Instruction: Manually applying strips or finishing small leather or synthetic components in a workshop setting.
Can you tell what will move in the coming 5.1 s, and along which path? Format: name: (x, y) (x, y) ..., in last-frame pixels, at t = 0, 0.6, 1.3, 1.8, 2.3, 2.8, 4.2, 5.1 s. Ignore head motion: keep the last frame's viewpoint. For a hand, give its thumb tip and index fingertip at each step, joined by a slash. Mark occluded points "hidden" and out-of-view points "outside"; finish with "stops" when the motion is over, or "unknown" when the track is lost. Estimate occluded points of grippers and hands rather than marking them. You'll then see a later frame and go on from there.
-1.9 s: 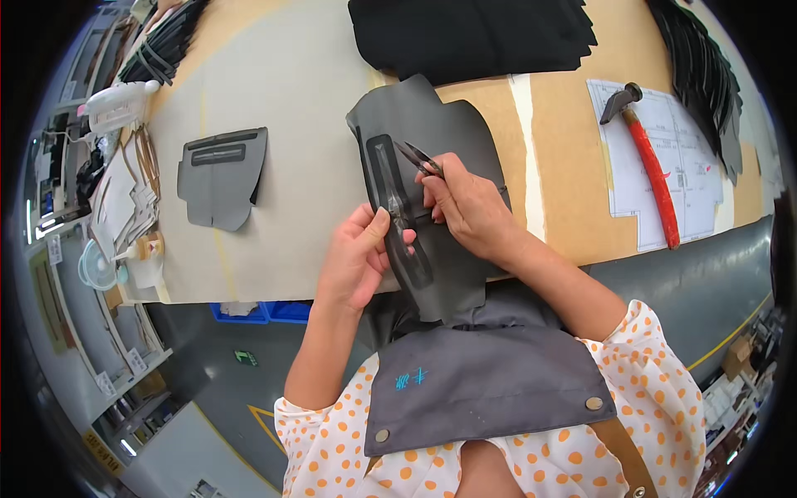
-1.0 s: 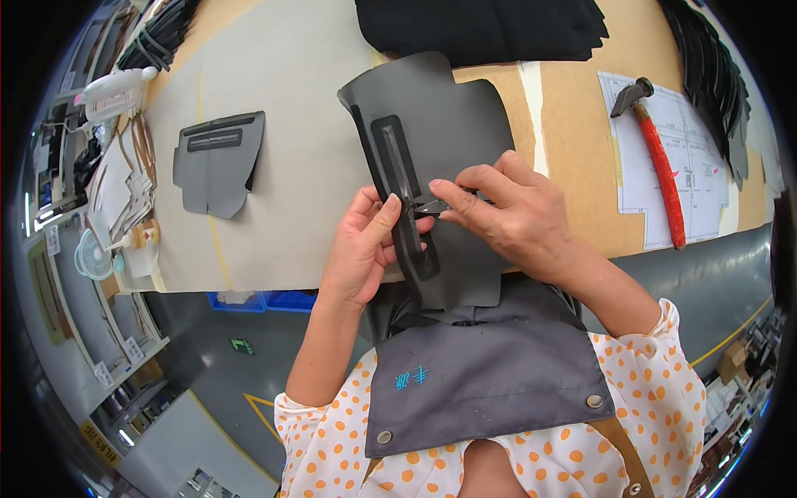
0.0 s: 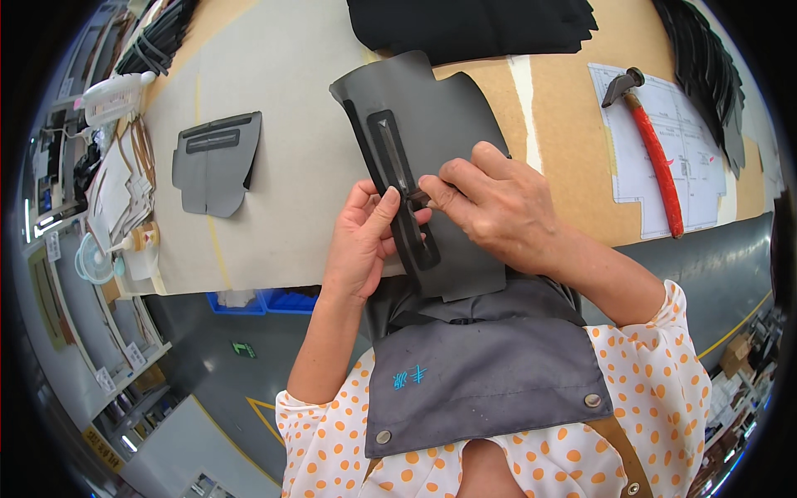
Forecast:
large gray leather panel with slot: (426, 168) (419, 166) (423, 168) (424, 183) (437, 187) (430, 199) (431, 183) (439, 182)
metal thread snips: (422, 199) (423, 195) (420, 198) (456, 153) (441, 159) (442, 178) (430, 148) (446, 151)
left hand: (392, 187)/(396, 186) (381, 188)/(385, 187) (381, 186)/(386, 190) (381, 186)/(388, 192) (369, 195)/(382, 206) (379, 192)/(389, 194) (380, 177)/(389, 186) (374, 135)/(380, 140)
right hand: (443, 209)/(450, 186) (458, 196)/(443, 177) (446, 207)/(439, 185) (438, 167)/(451, 158) (422, 165)/(449, 168) (451, 192)/(457, 161) (412, 154)/(433, 158) (420, 158)/(440, 167)

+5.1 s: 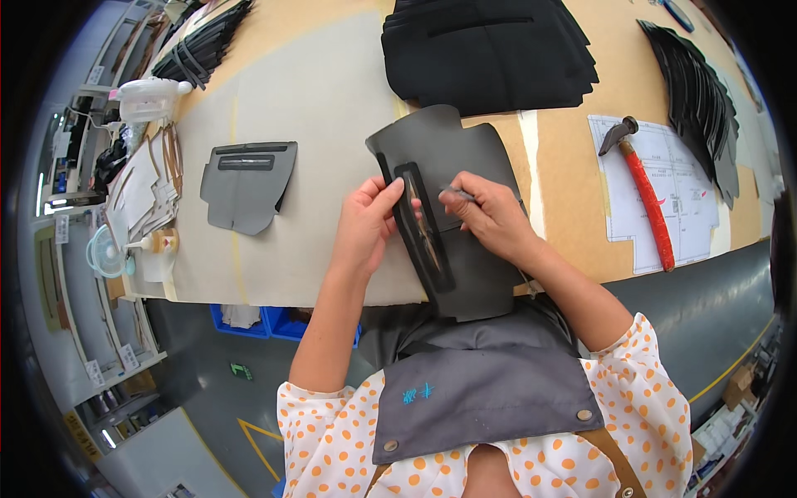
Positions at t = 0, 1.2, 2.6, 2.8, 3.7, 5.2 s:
large gray leather panel with slot: (453, 220) (449, 199) (450, 200) (445, 205) (429, 224) (439, 213)
metal thread snips: (461, 193) (442, 223) (441, 223) (441, 223) (459, 173) (426, 256)
left hand: (398, 174)/(403, 179) (393, 215)/(403, 210) (406, 223)/(412, 214) unknown
right hand: (438, 198)/(455, 207) (453, 219)/(442, 228) (449, 223)/(448, 233) (449, 222)/(448, 232) (450, 192)/(453, 207) (438, 251)/(446, 273)

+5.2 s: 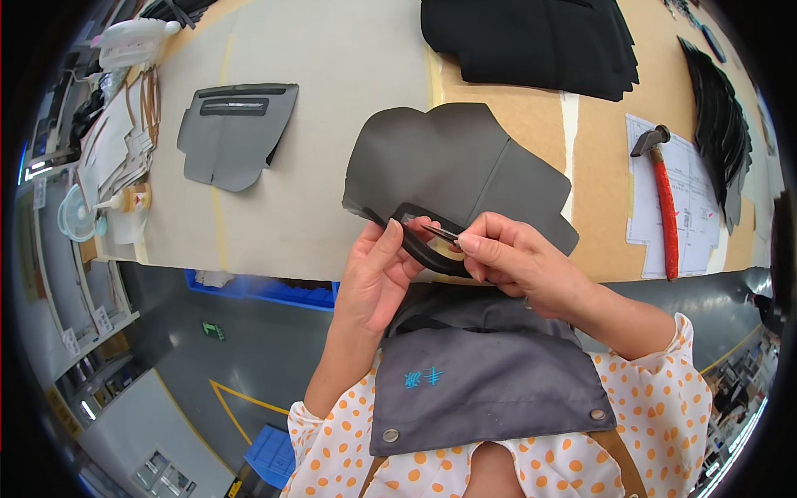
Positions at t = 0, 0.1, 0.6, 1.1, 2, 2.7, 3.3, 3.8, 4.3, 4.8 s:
large gray leather panel with slot: (463, 187) (465, 187) (468, 189) (466, 189) hidden (447, 184) (488, 198) (480, 190) (486, 231) (484, 250)
metal thread snips: (448, 235) (447, 233) (440, 232) (437, 230) (437, 229) (729, 246) (734, 272) (478, 109) (474, 153) (459, 178)
right hand: (465, 233)/(466, 256) (462, 232)/(466, 254) (453, 228)/(454, 252) (453, 228)/(451, 254) (451, 229)/(450, 250) (732, 260)/(713, 239) (740, 275)/(724, 251) (475, 116)/(481, 105) (462, 171)/(473, 163) (455, 197)/(460, 188)

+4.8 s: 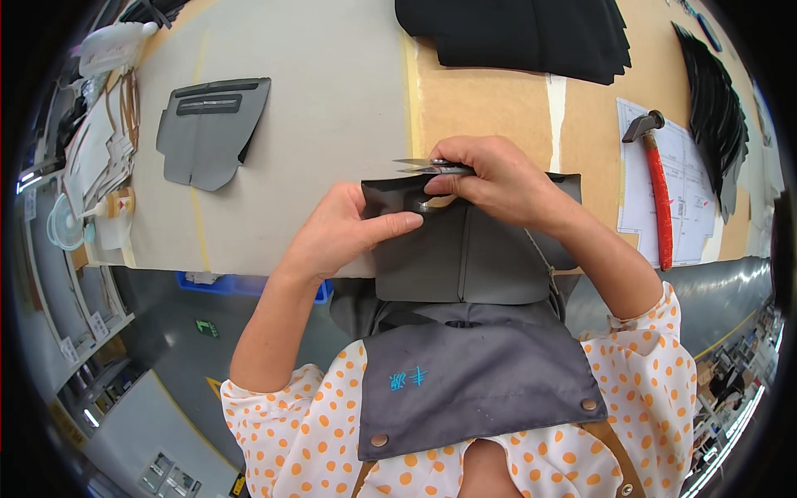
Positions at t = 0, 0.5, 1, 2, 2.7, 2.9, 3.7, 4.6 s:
metal thread snips: (440, 168) (443, 175) (445, 186) (471, 233) (464, 231) (462, 231) (465, 232) (474, 205)
left hand: (421, 224)/(415, 214) (418, 232)/(418, 216) (420, 230)/(426, 216) (422, 232)/(420, 220) (428, 235)/(425, 224) (429, 236)/(425, 225) (432, 237)/(432, 222) (415, 210)/(420, 208)
right hand: (435, 188)/(441, 178) (435, 190)/(444, 183) (436, 200)/(440, 188) (482, 234)/(478, 243) (475, 232)/(470, 240) (474, 232)/(471, 239) (475, 233)/(472, 240) (454, 224)/(451, 200)

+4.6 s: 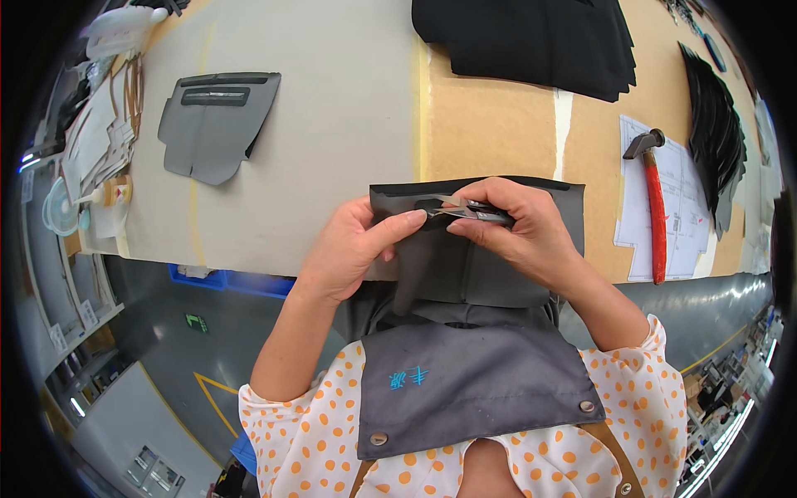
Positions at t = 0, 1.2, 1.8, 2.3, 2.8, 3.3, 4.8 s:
left hand: (417, 215)/(422, 214) (430, 209)/(441, 218) (437, 210)/(445, 217) (441, 217)/(449, 221) unknown
right hand: (455, 231)/(453, 207) (494, 225)/(487, 224) (494, 222)/(497, 219) (488, 217)/(499, 223) (488, 215)/(500, 222) (487, 219)/(503, 221) (486, 226)/(494, 226)

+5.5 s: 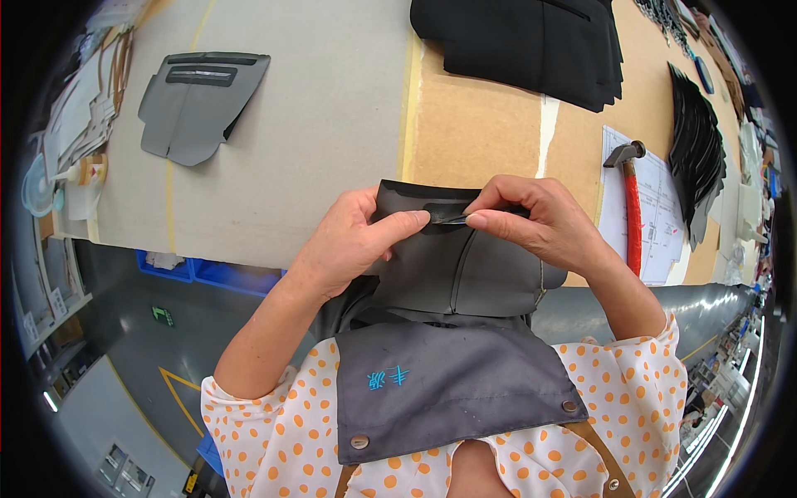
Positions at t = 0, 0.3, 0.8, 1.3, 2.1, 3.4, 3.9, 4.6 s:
large gray leather panel with slot: (462, 251) (462, 253) (462, 248) (452, 231) (432, 232) (424, 236) (418, 240) (418, 240)
metal thread snips: (461, 220) (459, 220) (471, 214) (583, 155) stops
left hand: (423, 217)/(423, 220) (423, 217)/(425, 220) (420, 213)/(421, 216) (396, 187)/(386, 195) (385, 197)/(370, 180) (358, 177)/(351, 180) (349, 175)/(343, 180) (348, 173)/(331, 165)
right hand: (468, 220)/(477, 220) (467, 219)/(476, 222) (481, 213)/(486, 217) (493, 177)/(493, 130) (396, 181)/(400, 185) (411, 205)/(392, 183) stops

